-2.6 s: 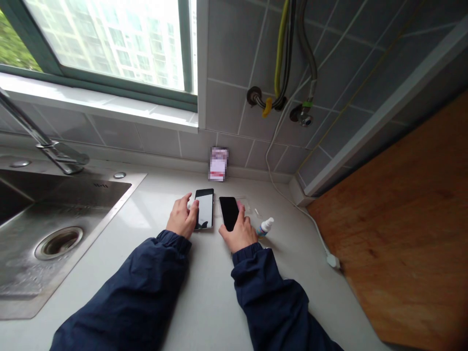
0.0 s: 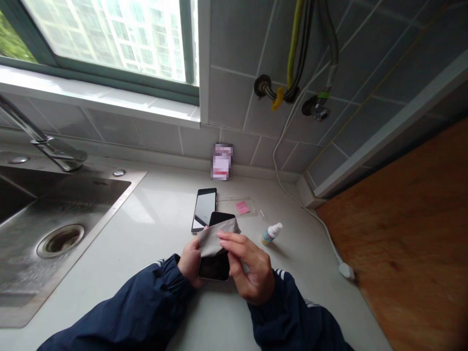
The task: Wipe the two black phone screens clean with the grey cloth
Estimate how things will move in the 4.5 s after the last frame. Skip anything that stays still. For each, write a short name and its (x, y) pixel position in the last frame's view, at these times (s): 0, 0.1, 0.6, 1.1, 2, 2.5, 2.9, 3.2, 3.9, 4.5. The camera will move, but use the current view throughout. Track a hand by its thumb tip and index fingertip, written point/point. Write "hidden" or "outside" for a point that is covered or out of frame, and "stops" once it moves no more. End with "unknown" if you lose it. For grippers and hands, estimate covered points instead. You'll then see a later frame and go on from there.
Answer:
black smartphone: (218, 247) (217, 245) (218, 246) (219, 249) (221, 255) (220, 254) (222, 258) stops
grey cloth: (218, 237) (218, 236) (224, 229) (225, 236) (230, 232) (225, 239) (235, 229) stops
left hand: (212, 231)/(227, 233) (211, 228)/(232, 235) (207, 225)/(230, 227) (206, 223)/(232, 232) (208, 225)/(232, 233) (209, 225)/(234, 235) (214, 227)/(235, 234) stops
right hand: (232, 255)/(218, 243) (238, 253)/(225, 241) (217, 265)/(215, 232) (213, 287)/(212, 245) (218, 272)/(218, 237) (211, 291)/(210, 248) (224, 261)/(226, 230) (228, 255)/(233, 226) (227, 254)/(232, 225) (226, 258)/(230, 226)

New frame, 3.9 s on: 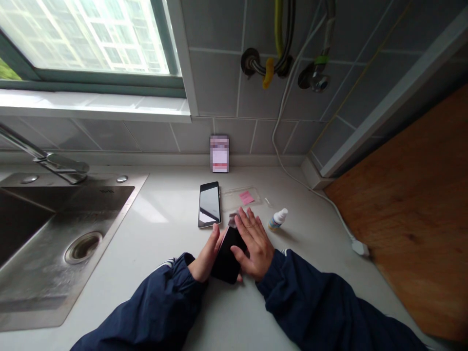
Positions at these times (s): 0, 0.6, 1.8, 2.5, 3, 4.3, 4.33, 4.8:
grey cloth: (240, 220) (239, 220) (239, 224) (239, 222) (233, 229) (239, 223) (237, 225) (236, 225)
left hand: (222, 225)/(239, 221) (220, 223)/(240, 222) (218, 221)/(240, 224) (217, 220)/(240, 222) (212, 219)/(239, 224) stops
right hand: (235, 245)/(237, 217) (234, 250)/(234, 218) (231, 259)/(225, 230) (233, 252)/(230, 222) (224, 275)/(220, 236) (230, 258)/(229, 225) (227, 263)/(225, 230) (230, 259)/(224, 232)

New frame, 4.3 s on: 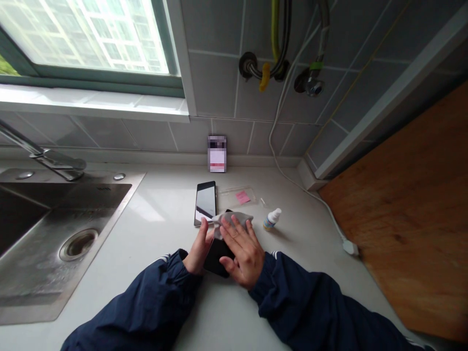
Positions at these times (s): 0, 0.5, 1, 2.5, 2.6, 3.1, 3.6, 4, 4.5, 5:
black smartphone: (222, 244) (221, 243) (220, 243) (218, 237) (216, 235) (217, 237) (218, 239) (217, 235) (218, 236) (219, 240)
grey cloth: (232, 223) (231, 224) (231, 227) (228, 226) (222, 240) (226, 225) (230, 218) (221, 245) (223, 236) (229, 220)
left hand: (208, 217)/(233, 220) (208, 215)/(235, 222) (204, 215)/(234, 217) (200, 213)/(228, 212) (196, 212)/(226, 212) (201, 213)/(228, 211) (204, 214)/(230, 212) (199, 213)/(227, 213) (203, 213)/(230, 215) (207, 214)/(230, 211)
right hand: (221, 260)/(220, 228) (225, 256)/(219, 230) (236, 249)/(226, 236) (230, 255)/(223, 234) (226, 276)/(217, 253) (230, 253)/(222, 231) (231, 246)/(228, 221) (224, 286)/(215, 263) (229, 256)/(218, 246) (229, 248)/(225, 223)

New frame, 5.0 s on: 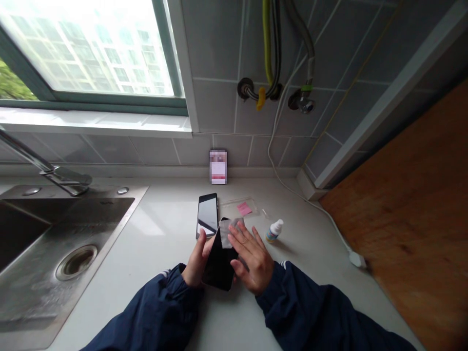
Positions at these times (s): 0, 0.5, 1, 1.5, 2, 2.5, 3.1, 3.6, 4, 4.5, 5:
black smartphone: (222, 254) (222, 254) (222, 254) (220, 250) (220, 250) (223, 256) (224, 250) (226, 260) stops
grey cloth: (232, 233) (231, 235) (231, 236) (222, 262) (222, 261) (235, 231) (226, 255) (237, 235) (237, 232) (234, 238) (233, 237)
left hand: (209, 228)/(233, 224) (207, 227)/(233, 224) (207, 226)/(232, 224) (200, 226)/(229, 225) (201, 225)/(230, 227) (210, 227)/(234, 227) (204, 228)/(232, 231) (215, 235)/(243, 235) (219, 238)/(244, 236) (218, 234)/(239, 231) (215, 231)/(240, 232)
right hand: (233, 263)/(228, 237) (231, 266)/(226, 239) (234, 268)/(226, 238) (222, 317)/(211, 280) (222, 300)/(212, 277) (231, 265)/(228, 235) (220, 306)/(211, 270) (230, 272)/(230, 237) (230, 270)/(230, 235) (229, 270)/(225, 241) (229, 268)/(224, 240)

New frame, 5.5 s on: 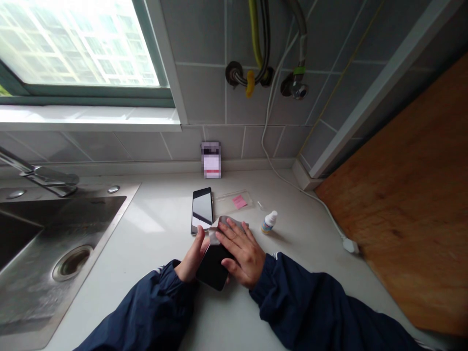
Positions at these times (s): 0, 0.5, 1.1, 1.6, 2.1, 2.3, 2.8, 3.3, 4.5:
black smartphone: (218, 255) (217, 255) (214, 241) (213, 238) (217, 245) (218, 248) (219, 248) (220, 248) (215, 240)
grey cloth: (226, 231) (225, 230) (213, 254) (210, 256) (228, 233) (228, 231) (228, 232) (226, 241) (216, 258)
left hand: (206, 224)/(233, 227) (207, 225)/(232, 227) (189, 221)/(224, 223) (203, 226)/(226, 235) unknown
right hand: (222, 263)/(216, 234) (223, 263)/(216, 234) (211, 309)/(202, 270) (211, 301)/(199, 268) (221, 264)/(220, 232) (223, 262)/(224, 228) (223, 265)/(223, 230) (222, 268)/(217, 237) (220, 296)/(209, 273)

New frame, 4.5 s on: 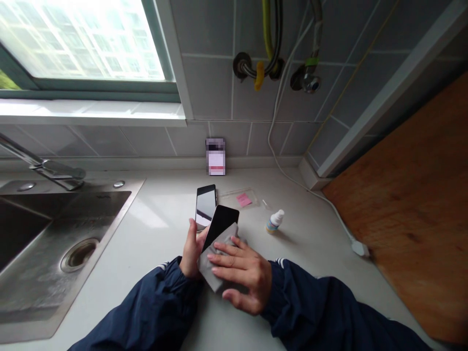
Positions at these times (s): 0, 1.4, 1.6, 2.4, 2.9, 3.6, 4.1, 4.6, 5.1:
black smartphone: (219, 238) (216, 235) (219, 237) (221, 250) (222, 253) (221, 248) (221, 241) (215, 239) (213, 236)
grey cloth: (220, 256) (219, 251) (221, 252) (233, 241) (231, 240) (227, 245) (222, 249) (218, 255) (216, 256)
left hand: (196, 218)/(227, 221) (196, 218)/(224, 216) (200, 219)/(228, 219) (214, 228)/(239, 224) (217, 228)/(240, 222) (205, 223)/(233, 224) (201, 221)/(232, 232) (189, 224)/(228, 233) (190, 221)/(227, 231)
right hand: (224, 296)/(212, 271) (225, 274)/(216, 248) (224, 274)/(216, 244) (230, 259)/(235, 222) (227, 259)/(231, 222) (219, 276)/(217, 235) (214, 290)/(209, 247) (215, 312)/(203, 268) (212, 314)/(200, 269)

